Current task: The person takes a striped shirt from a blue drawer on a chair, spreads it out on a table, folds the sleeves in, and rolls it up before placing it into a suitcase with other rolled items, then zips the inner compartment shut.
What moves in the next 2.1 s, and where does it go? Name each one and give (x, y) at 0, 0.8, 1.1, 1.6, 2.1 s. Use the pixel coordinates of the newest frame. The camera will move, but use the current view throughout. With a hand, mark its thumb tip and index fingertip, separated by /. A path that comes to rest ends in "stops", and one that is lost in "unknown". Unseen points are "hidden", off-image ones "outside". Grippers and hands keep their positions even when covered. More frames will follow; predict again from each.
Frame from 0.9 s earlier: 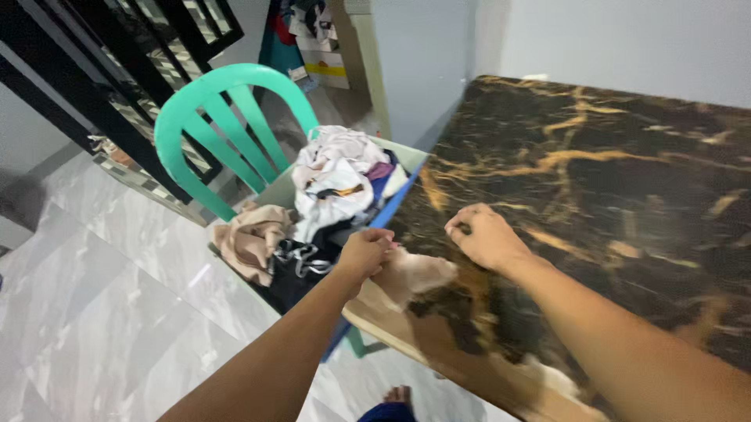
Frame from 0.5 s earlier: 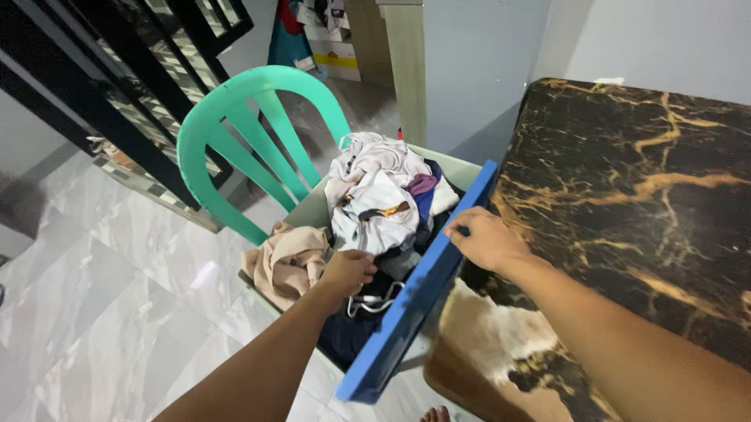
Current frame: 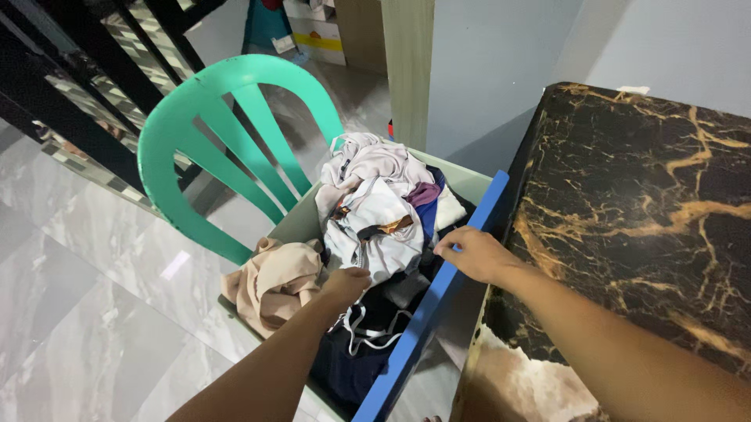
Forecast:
white shirt with printed graphic: (373, 231) (378, 227) (394, 242) (463, 180) (722, 215)
left hand: (371, 278)/(369, 274) (385, 217)/(398, 220) (379, 223)/(381, 207) (405, 249)/(382, 241) (552, 209)/(551, 188)
right hand: (439, 252)/(439, 250) (388, 285)/(400, 249) (430, 220)/(416, 196) (586, 136)/(525, 132) outside

